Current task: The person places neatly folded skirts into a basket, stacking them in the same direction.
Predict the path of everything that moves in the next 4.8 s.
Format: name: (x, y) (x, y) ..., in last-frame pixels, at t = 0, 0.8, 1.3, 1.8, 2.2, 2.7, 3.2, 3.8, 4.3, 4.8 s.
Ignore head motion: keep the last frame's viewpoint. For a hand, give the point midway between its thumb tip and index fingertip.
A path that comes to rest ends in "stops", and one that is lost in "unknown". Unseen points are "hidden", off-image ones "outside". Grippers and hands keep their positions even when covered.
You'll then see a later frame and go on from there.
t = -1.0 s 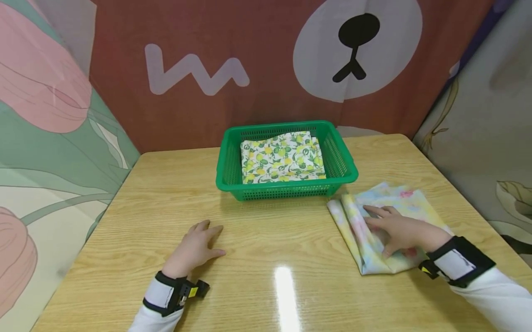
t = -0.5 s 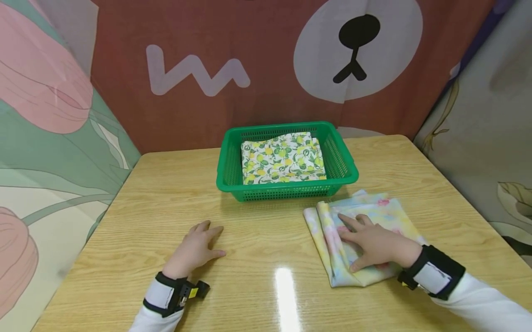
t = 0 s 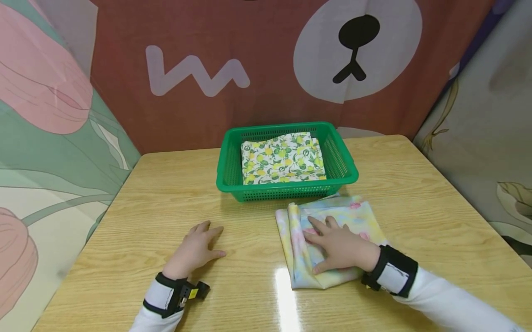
folded pastel floral skirt: (330, 242) (301, 245) (295, 244) (296, 243) (296, 243) (296, 243) (295, 243) (297, 242) (290, 185) (286, 141)
right hand: (309, 255) (275, 256) (268, 249) (327, 223) (343, 220) (328, 225) (323, 227) (332, 225) (328, 170) (323, 131)

